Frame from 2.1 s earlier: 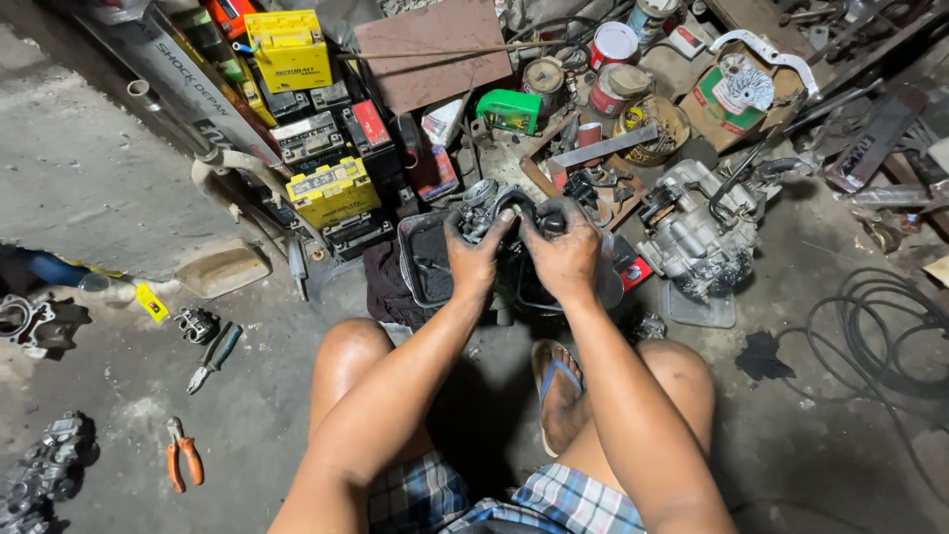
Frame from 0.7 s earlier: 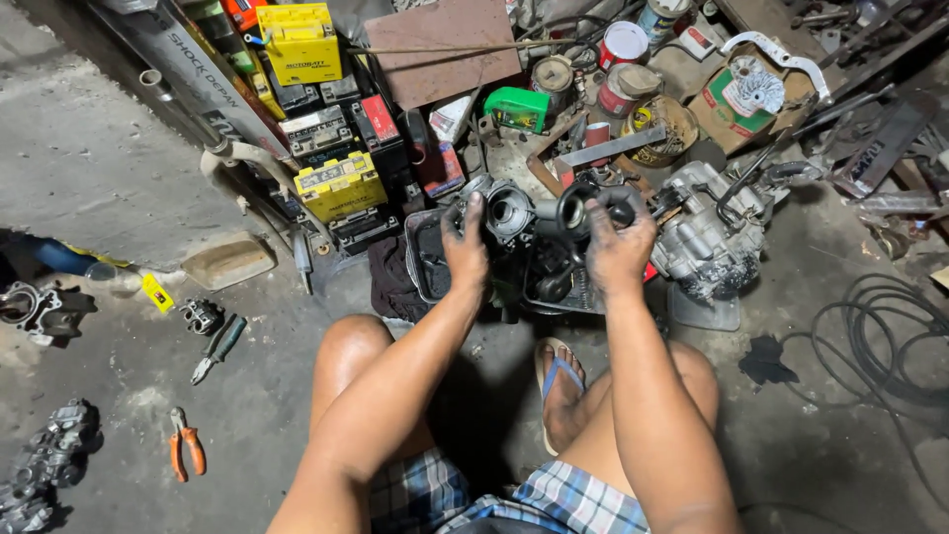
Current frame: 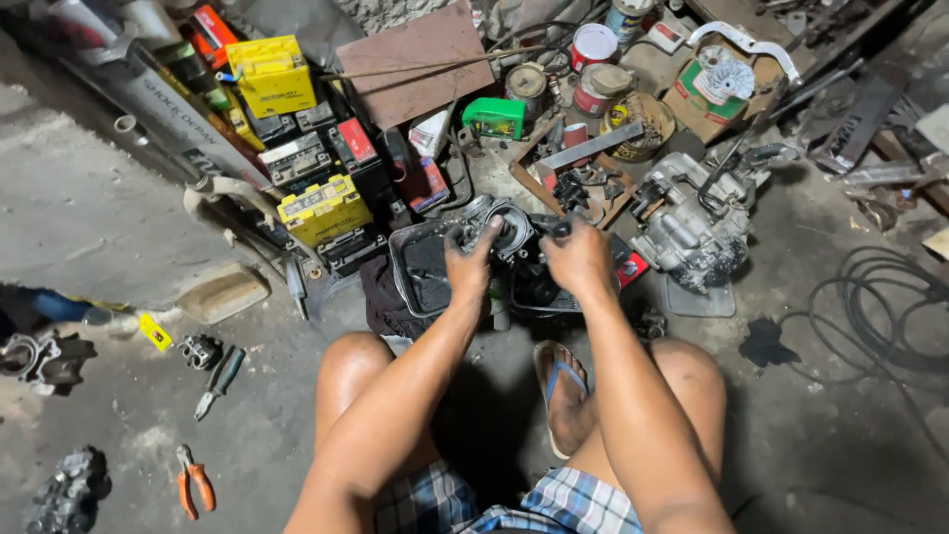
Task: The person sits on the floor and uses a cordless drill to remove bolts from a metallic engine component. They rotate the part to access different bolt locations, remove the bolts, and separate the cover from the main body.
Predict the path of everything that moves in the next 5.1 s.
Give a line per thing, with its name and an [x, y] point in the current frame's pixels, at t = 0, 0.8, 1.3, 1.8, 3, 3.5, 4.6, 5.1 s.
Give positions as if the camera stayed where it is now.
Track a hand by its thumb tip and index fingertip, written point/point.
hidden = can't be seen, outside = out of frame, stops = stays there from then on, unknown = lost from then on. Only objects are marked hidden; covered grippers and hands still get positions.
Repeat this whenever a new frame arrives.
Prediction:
metal carburetor body: [498, 233] [503, 234] [496, 232] [492, 229] [486, 220] [483, 217] [481, 226] [478, 225]
orange and black screwdriver: [560, 230] hidden hidden hidden [546, 224] stops
round black diaphragm slide: [546, 237] hidden hidden [537, 293] stops
left hand: [500, 222]/[461, 229] [494, 225]/[461, 234] [479, 220]/[450, 232] [481, 215]/[452, 228] [481, 207]/[457, 217] [458, 210]/[443, 211] [449, 207]/[443, 200] [448, 210]/[441, 209]
right hand: [539, 250]/[555, 234] [543, 273]/[549, 267] [530, 281]/[541, 271] [544, 282]/[545, 268] [518, 221]/[524, 214] [507, 225]/[522, 207] [495, 230]/[516, 213] [499, 224]/[518, 215]

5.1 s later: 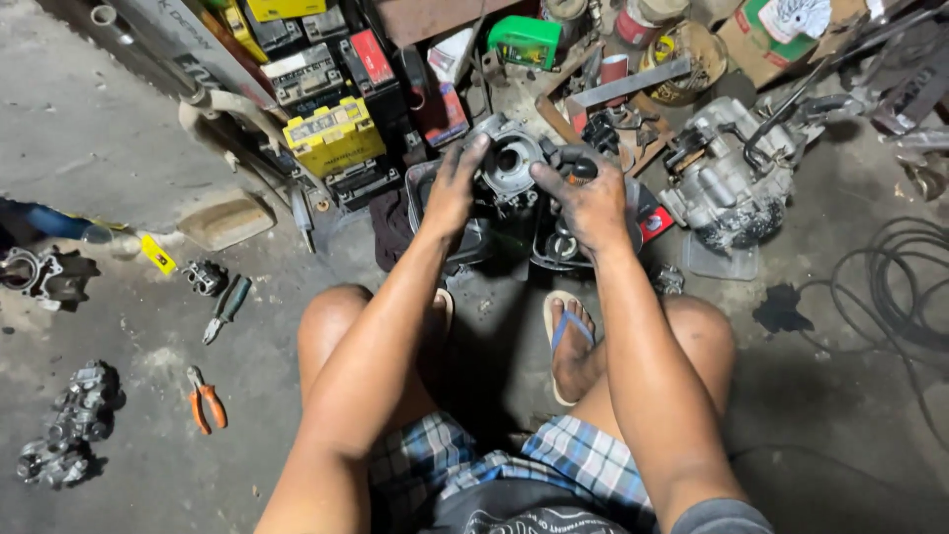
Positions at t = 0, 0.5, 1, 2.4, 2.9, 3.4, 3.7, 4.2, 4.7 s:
metal carburetor body: [509, 163] [498, 165] [491, 159] [459, 143] [465, 144] [473, 142] [486, 155] [502, 157] [512, 155]
orange and black screwdriver: [580, 171] [575, 169] [614, 173] [545, 191] [557, 179] [581, 168] [566, 172] [576, 171] [578, 177]
left hand: [478, 143]/[467, 142] [468, 148]/[458, 148] [459, 137]/[459, 136] [470, 147]/[418, 130] [425, 135]/[436, 131] [502, 168]/[436, 123] [521, 199]/[434, 128] [529, 202]/[457, 124] [519, 169]/[486, 127]
right hand: [534, 164]/[554, 155] [536, 160]/[549, 153] [632, 130]/[643, 125] [545, 206]/[550, 187] [564, 191]/[556, 181] [550, 160]/[551, 151] [525, 178]/[545, 173] [532, 176]/[555, 172] [537, 169]/[553, 173]

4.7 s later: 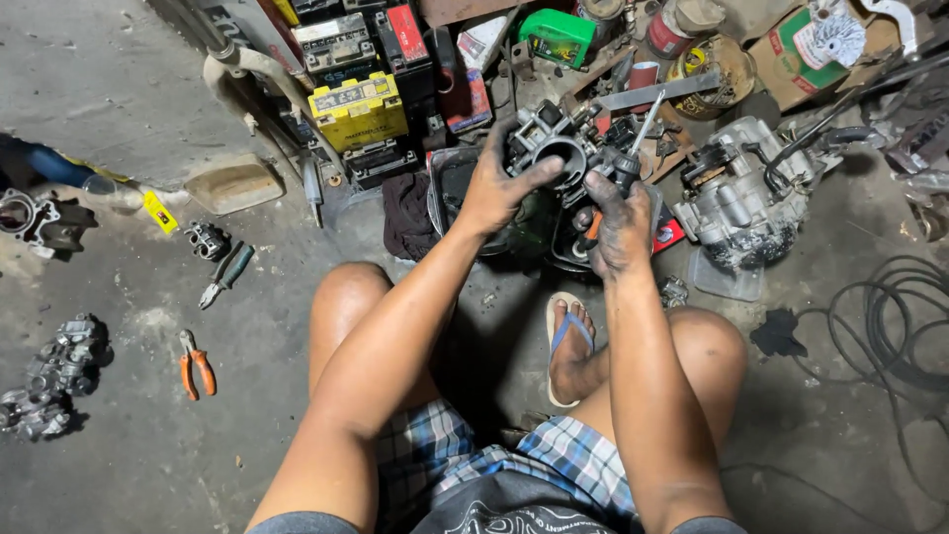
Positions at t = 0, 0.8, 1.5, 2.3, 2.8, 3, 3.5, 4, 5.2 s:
metal carburetor body: [552, 148] [535, 150] [578, 154] [551, 164] [554, 173] [541, 177] [547, 165] [534, 152] [530, 147]
orange and black screwdriver: [618, 178] [603, 173] [628, 175] [601, 178] [601, 180] [592, 177] [586, 193] [605, 163] [580, 190]
left hand: [557, 163]/[525, 118] [554, 160]/[502, 113] [544, 157]/[526, 131] [539, 191]/[537, 111] [538, 200]/[540, 121] [531, 210]/[540, 122] [541, 178]/[524, 115] [536, 165]/[514, 107] [553, 181]/[524, 105]
right hand: [579, 165]/[592, 171] [580, 157]/[583, 167] [635, 161]/[633, 168] [603, 164]/[575, 165] [582, 144]/[564, 145] [581, 172]/[573, 183] [579, 151]/[566, 154] [599, 153]/[610, 129] [564, 196]/[564, 157]

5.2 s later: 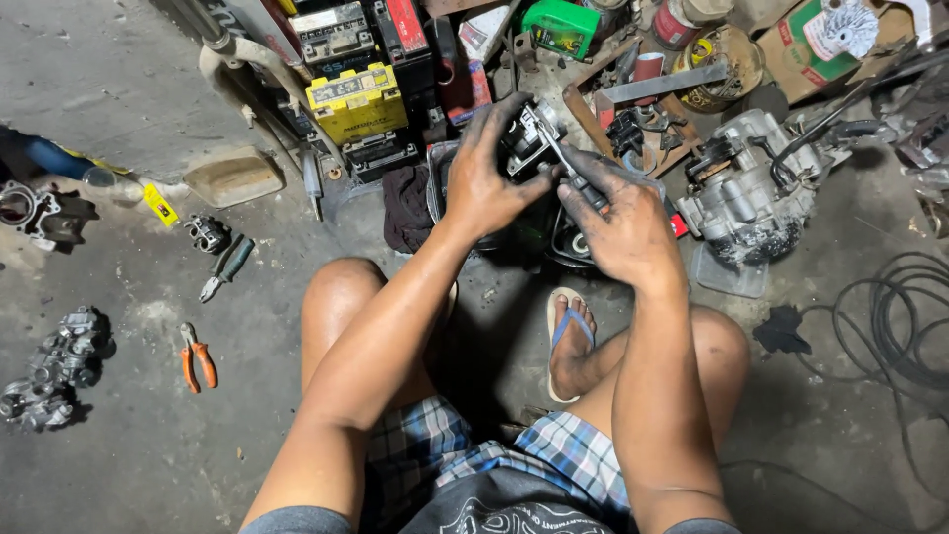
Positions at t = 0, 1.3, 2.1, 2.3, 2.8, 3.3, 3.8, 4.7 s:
metal carburetor body: [529, 139] [525, 131] [523, 131] [525, 132] [521, 129] [524, 128] [525, 128] [547, 148]
orange and black screwdriver: [580, 184] [576, 178] [571, 178] [571, 177] [580, 176] [576, 176] [576, 176] [608, 164]
left hand: [553, 174]/[523, 96] [549, 173]/[498, 86] [546, 171]/[492, 88] [552, 175]/[491, 90] [548, 171]/[490, 88] [552, 170]/[506, 95] [554, 157]/[474, 112] [506, 119]/[509, 117]
right hand: [564, 190]/[564, 150] [563, 188]/[565, 153] [557, 189]/[562, 153] [557, 189]/[560, 151] [566, 189]/[573, 153] [561, 190]/[568, 154] [566, 185]/[565, 155] [579, 165]/[606, 137]

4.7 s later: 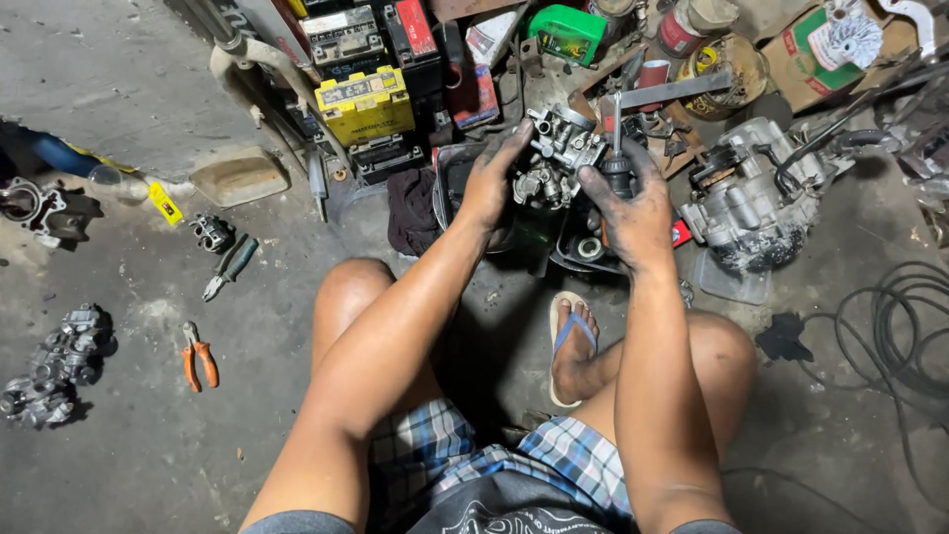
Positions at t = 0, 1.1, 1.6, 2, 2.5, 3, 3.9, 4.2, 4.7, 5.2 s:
metal carburetor body: [555, 154] [559, 147] [543, 142] [543, 143] [547, 140] [545, 155] [545, 150] [534, 143] stops
orange and black screwdriver: [615, 172] [670, 170] [627, 212] [624, 215] [623, 232] [623, 232] [623, 232] [623, 232] [623, 232] [614, 219]
left hand: [514, 125]/[517, 122] [575, 170]/[530, 125] [557, 157]/[506, 128] [554, 160]/[510, 131] [554, 152]/[506, 132] [520, 116]/[541, 139] [501, 112]/[528, 162] [482, 116]/[535, 128] [481, 114]/[549, 123] [473, 114]/[537, 126]
right hand: [586, 172]/[614, 144] [656, 167]/[658, 162] [614, 222]/[647, 204] [613, 221]/[635, 211] [625, 178]/[629, 179] [584, 171]/[594, 153] [601, 167]/[613, 152] [631, 192]/[659, 191] [604, 231]/[642, 238] [617, 254]/[626, 250]

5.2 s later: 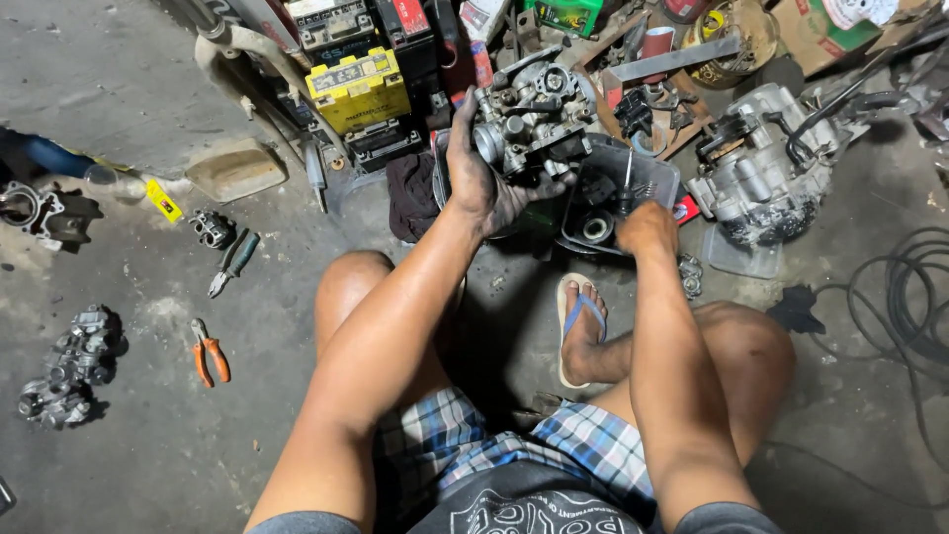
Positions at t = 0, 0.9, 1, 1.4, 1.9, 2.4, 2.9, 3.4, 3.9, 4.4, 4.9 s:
metal carburetor body: [534, 120] [545, 112] [546, 111] [564, 106] [557, 81] [539, 98] [539, 107] [545, 104] [548, 112] [538, 111] [514, 106]
orange and black screwdriver: [626, 200] [657, 149] [671, 141] [740, 121] [821, 183] [791, 183] [733, 178] [738, 174] [757, 199] [827, 187] [894, 232]
left hand: [472, 95]/[541, 104] [485, 92]/[545, 92] [491, 90]/[543, 93] [508, 88]/[574, 87] [533, 69]/[546, 55] [512, 97]/[496, 74] [507, 98]/[516, 91] [518, 94]/[526, 89] [530, 116]/[510, 85] [524, 112]/[502, 96] [503, 100]/[481, 87]
right hand: [626, 234]/[635, 229] [632, 166]/[644, 162] [632, 163]/[628, 159] [680, 146]/[676, 131] [688, 169]/[700, 146] [665, 177]/[671, 153] [664, 165]/[671, 150] [663, 167]/[675, 149] [667, 175]/[662, 166] [633, 199]/[646, 170] [622, 199]/[635, 177]

